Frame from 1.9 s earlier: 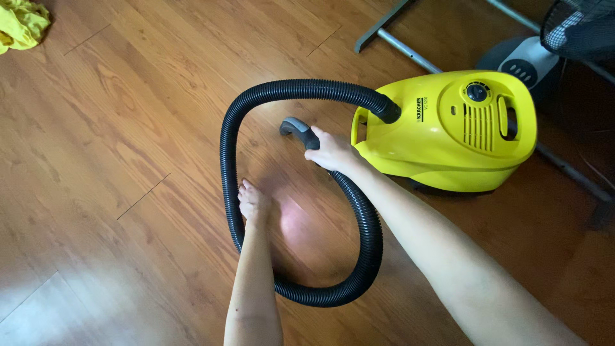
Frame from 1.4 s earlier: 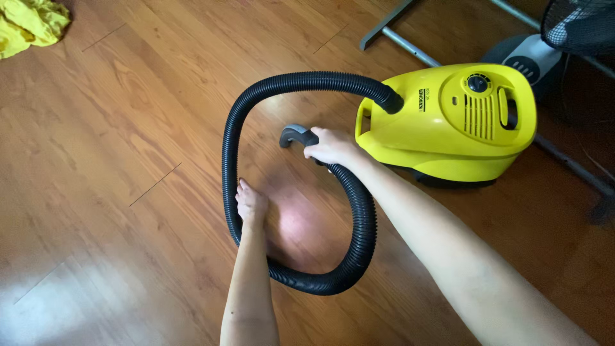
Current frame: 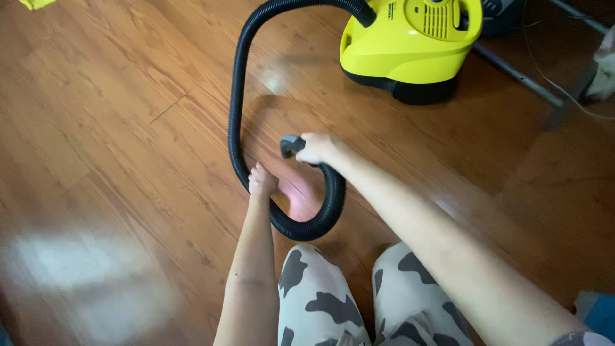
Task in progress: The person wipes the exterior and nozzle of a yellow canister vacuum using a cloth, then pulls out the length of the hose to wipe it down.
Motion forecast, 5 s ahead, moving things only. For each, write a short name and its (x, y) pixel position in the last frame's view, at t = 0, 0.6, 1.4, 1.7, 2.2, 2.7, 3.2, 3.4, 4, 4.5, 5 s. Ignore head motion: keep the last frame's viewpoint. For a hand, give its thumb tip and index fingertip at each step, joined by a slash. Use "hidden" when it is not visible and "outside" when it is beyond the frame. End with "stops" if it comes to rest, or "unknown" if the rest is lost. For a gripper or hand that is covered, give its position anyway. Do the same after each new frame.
black ribbed vacuum hose with grey nozzle: (237, 163) (253, 178) (260, 163) (253, 162) (246, 166) (249, 146) (238, 142) (232, 144) (222, 142) (212, 141) (200, 105)
left hand: (273, 178)/(260, 167) (288, 191)/(276, 175) (271, 178)/(260, 169) (271, 183)/(260, 165) (288, 167)/(280, 150) (312, 125)/(306, 98) (327, 85)/(325, 79) (344, 86)/(336, 79) (335, 67)/(333, 51) (302, 39)/(300, 37) (258, 20)/(256, 16)
right hand: (300, 159)/(305, 146) (313, 185)/(319, 173) (285, 170)/(288, 155) (282, 166)/(277, 137) (327, 140)/(327, 124) (330, 100)/(337, 73) (325, 74)/(341, 49) (326, 61)/(349, 33) (327, 45)/(337, 25) (328, 38)/(338, 23) (315, 37)/(323, 21)

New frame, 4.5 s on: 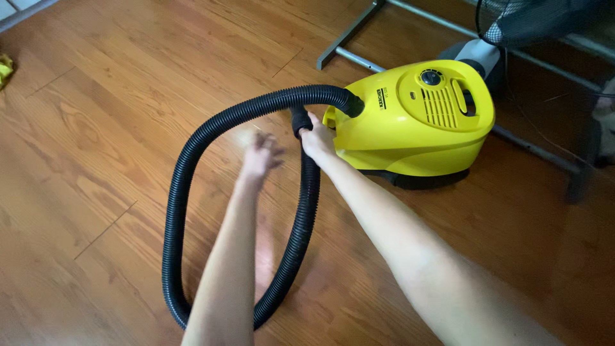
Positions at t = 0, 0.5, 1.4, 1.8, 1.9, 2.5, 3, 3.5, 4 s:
black ribbed vacuum hose with grey nozzle: (172, 269) (153, 233) (154, 242) (145, 236) (142, 241) (133, 249) (139, 253) (164, 265) (170, 274)
left hand: (273, 137)/(270, 132) (221, 123)/(219, 117) (226, 150)/(222, 138) (245, 189)/(239, 176) (241, 191)/(235, 179) (223, 199)/(216, 193) (234, 218)/(224, 209) (266, 212)/(270, 216) (311, 232)/(317, 233)
right hand: (302, 131)/(310, 113) (287, 135)/(293, 116) (286, 135)/(290, 115) (269, 152)/(275, 130) (264, 152)/(270, 131) (238, 175)/(236, 152) (250, 186)/(245, 166) (285, 246)/(285, 215) (312, 235)/(327, 200)

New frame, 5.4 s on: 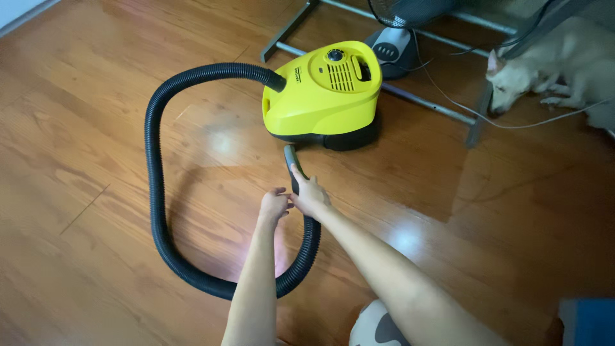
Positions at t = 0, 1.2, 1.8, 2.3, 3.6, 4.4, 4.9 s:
black ribbed vacuum hose with grey nozzle: (161, 240) (194, 256) (206, 293) (186, 308) (175, 241) (208, 213) (211, 211)
left hand: (285, 198)/(284, 189) (305, 242)/(301, 231) (293, 252)/(289, 241) (253, 255)/(247, 246) (285, 214)/(285, 201) (385, 209)/(384, 198) (399, 206)/(397, 195)
right hand: (292, 197)/(295, 163) (317, 230)/(314, 198) (287, 251)/(280, 216) (230, 266)/(212, 235) (298, 200)/(295, 170) (399, 195)/(403, 167) (409, 185)/(421, 158)

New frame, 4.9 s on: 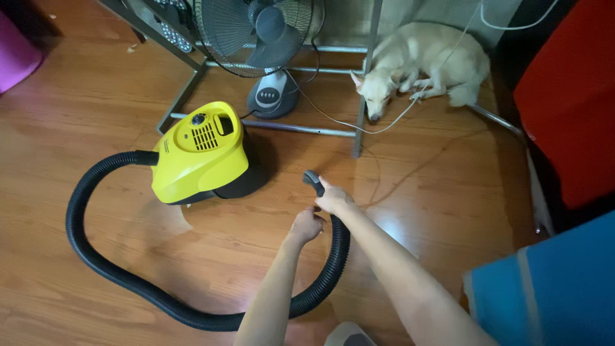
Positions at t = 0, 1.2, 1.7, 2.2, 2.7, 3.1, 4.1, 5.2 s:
black ribbed vacuum hose with grey nozzle: (135, 284) (307, 239) (313, 245) (332, 248) (337, 250) (336, 250) (351, 247) (359, 264)
left hand: (320, 220)/(318, 211) (282, 172)/(277, 167) (296, 169)/(291, 163) (332, 177)/(329, 169) (337, 181)/(331, 166) (347, 182)/(341, 166) (357, 186)/(355, 169) (342, 183)/(342, 170)
right hand: (318, 200)/(322, 174) (283, 155)/(281, 130) (289, 154)/(287, 130) (324, 163)/(332, 137) (332, 166)/(336, 142) (338, 165)/(346, 141) (367, 156)/(375, 151) (350, 164)/(363, 140)

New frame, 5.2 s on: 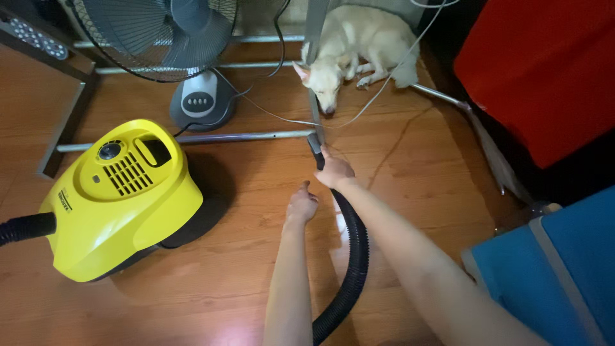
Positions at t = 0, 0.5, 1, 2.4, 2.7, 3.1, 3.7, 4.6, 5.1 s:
black ribbed vacuum hose with grey nozzle: (354, 284) (311, 273) (284, 269) (333, 314) (348, 322) (363, 331) (342, 296) (332, 318) outside
left hand: (311, 196)/(306, 181) (270, 184)/(263, 178) (244, 187)/(229, 181) (293, 198)/(295, 193) (317, 187)/(327, 200) (349, 182)/(356, 195) (347, 175)/(350, 175) (338, 187)/(340, 189) (339, 210)/(345, 218)
right hand: (316, 174)/(323, 144) (257, 177)/(259, 148) (230, 178)/(225, 152) (300, 200)/(294, 180) (326, 212)/(331, 201) (357, 214)/(362, 187) (348, 177)/(358, 166) (356, 190)/(359, 185) (364, 235)/(366, 227)

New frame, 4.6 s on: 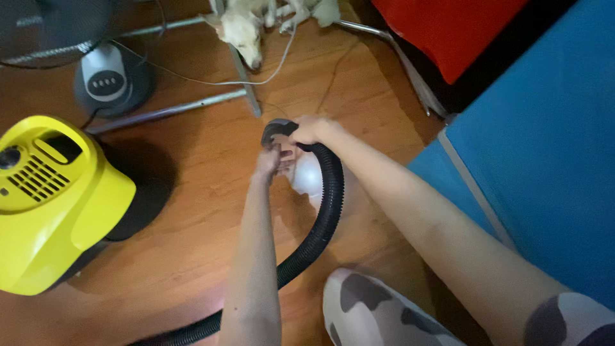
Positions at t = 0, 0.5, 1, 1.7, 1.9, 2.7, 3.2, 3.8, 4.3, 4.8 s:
black ribbed vacuum hose with grey nozzle: (293, 266) (178, 345) outside outside outside outside (109, 330) (232, 298) (256, 296) (274, 286)
left hand: (278, 143)/(281, 145) (281, 166)/(290, 173) (289, 206)/(296, 208) (237, 213)/(247, 217) (227, 208)/(244, 212) (200, 204)/(220, 207) (249, 183)/(266, 196) (333, 160)/(342, 171) (374, 148)/(379, 162) (376, 144)/(383, 155)
right hand: (292, 143)/(296, 137) (305, 185)/(308, 177) (313, 221)/(310, 212) (248, 233)/(246, 215) (234, 228)/(232, 212) (207, 244)/(211, 197) (256, 212)/(258, 195) (348, 185)/(351, 169) (389, 171)/(387, 147) (386, 147)/(394, 126)

